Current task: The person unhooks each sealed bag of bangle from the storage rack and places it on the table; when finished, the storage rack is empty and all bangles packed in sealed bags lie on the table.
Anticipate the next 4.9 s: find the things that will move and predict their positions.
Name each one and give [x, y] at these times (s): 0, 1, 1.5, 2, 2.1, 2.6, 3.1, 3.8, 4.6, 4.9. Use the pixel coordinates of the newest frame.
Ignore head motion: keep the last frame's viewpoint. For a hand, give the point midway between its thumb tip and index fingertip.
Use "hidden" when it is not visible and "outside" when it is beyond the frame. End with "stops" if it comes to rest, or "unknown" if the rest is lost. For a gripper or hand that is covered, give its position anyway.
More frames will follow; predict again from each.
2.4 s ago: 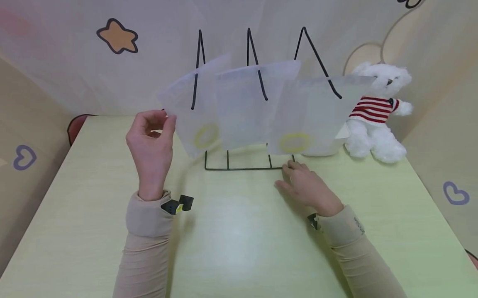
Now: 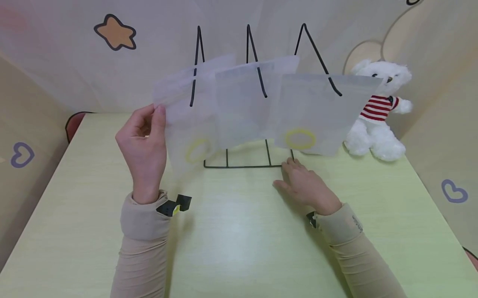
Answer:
clear zip bag with yellow bangle: [189, 123] [186, 130] [183, 133] [182, 136] [184, 137] [181, 138] [178, 141] [167, 142] [155, 141] [151, 141]
left hand: [172, 110] [165, 111] [160, 110] [155, 110] [156, 110] [153, 111] [150, 112] [132, 113] [116, 112] [110, 111]
right hand: [279, 171] [279, 170] [284, 167] [291, 163] [291, 166] [289, 165] [288, 165] [288, 159] [285, 164] [284, 165]

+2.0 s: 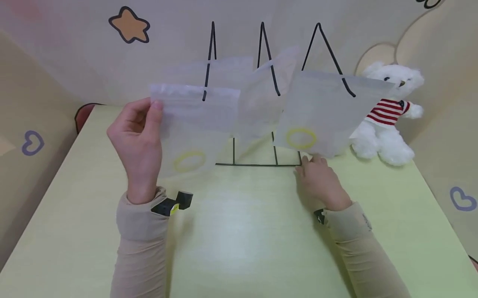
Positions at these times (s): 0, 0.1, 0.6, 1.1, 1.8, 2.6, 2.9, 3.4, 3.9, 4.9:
clear zip bag with yellow bangle: [193, 131] [194, 133] [185, 136] [182, 139] [173, 141] [156, 140] [151, 140] [149, 141] [121, 163] [104, 194]
left hand: [168, 105] [169, 104] [167, 105] [164, 106] [147, 106] [131, 105] [126, 103] [118, 103] [83, 130] [61, 166]
right hand: [298, 163] [298, 166] [296, 165] [294, 165] [294, 159] [291, 164] [291, 165] [289, 169] stops

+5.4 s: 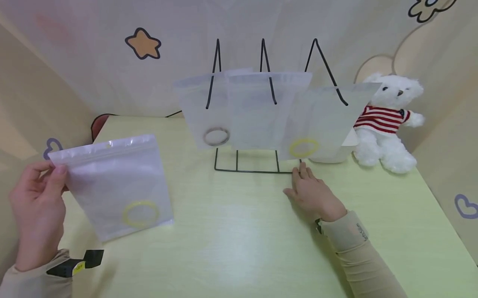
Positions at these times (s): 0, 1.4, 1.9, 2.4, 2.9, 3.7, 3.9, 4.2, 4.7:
clear zip bag with yellow bangle: [118, 187] [142, 228] [145, 229] [169, 234] stops
left hand: [81, 163] [125, 184] [126, 186] [142, 161] [173, 119] [186, 103] [190, 104] [195, 104] [197, 106]
right hand: [290, 176] [290, 175] [300, 170] [297, 170] stops

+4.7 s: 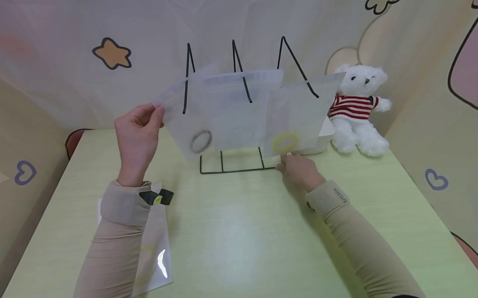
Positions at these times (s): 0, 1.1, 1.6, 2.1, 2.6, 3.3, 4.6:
clear zip bag with gray bangle: [187, 116] [186, 122] [186, 124] [185, 126] [187, 130] [186, 135] [186, 146]
left hand: [172, 110] [167, 107] [164, 107] [164, 108] [163, 111] [160, 115] [155, 129]

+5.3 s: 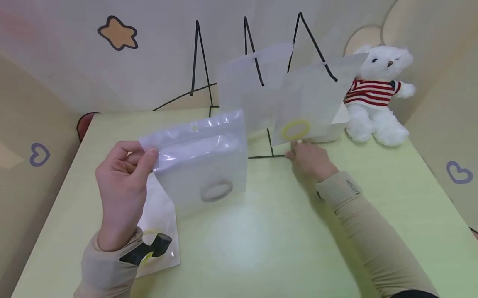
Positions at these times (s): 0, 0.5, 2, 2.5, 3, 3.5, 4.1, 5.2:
clear zip bag with yellow bangle: [155, 225] [155, 225] [155, 225] [141, 221] [136, 219] [121, 219] [119, 219] [115, 223]
clear zip bag with gray bangle: [201, 164] [207, 169] [209, 215] [209, 217] [202, 220] [187, 222] [186, 222] [197, 225]
left hand: [162, 149] [170, 154] [181, 180] [196, 198] [191, 201] [179, 202] [178, 202] [216, 116]

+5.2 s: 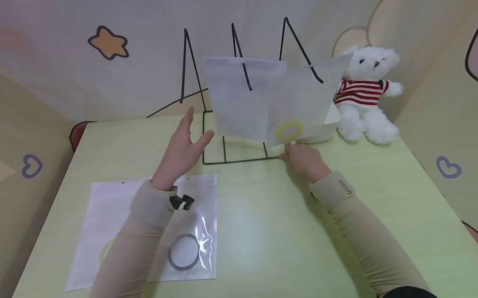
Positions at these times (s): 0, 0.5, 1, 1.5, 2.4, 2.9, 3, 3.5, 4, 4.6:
left hand: [207, 121] [215, 107] [217, 107] [217, 105] [217, 102] [217, 106] [218, 106] [219, 109] stops

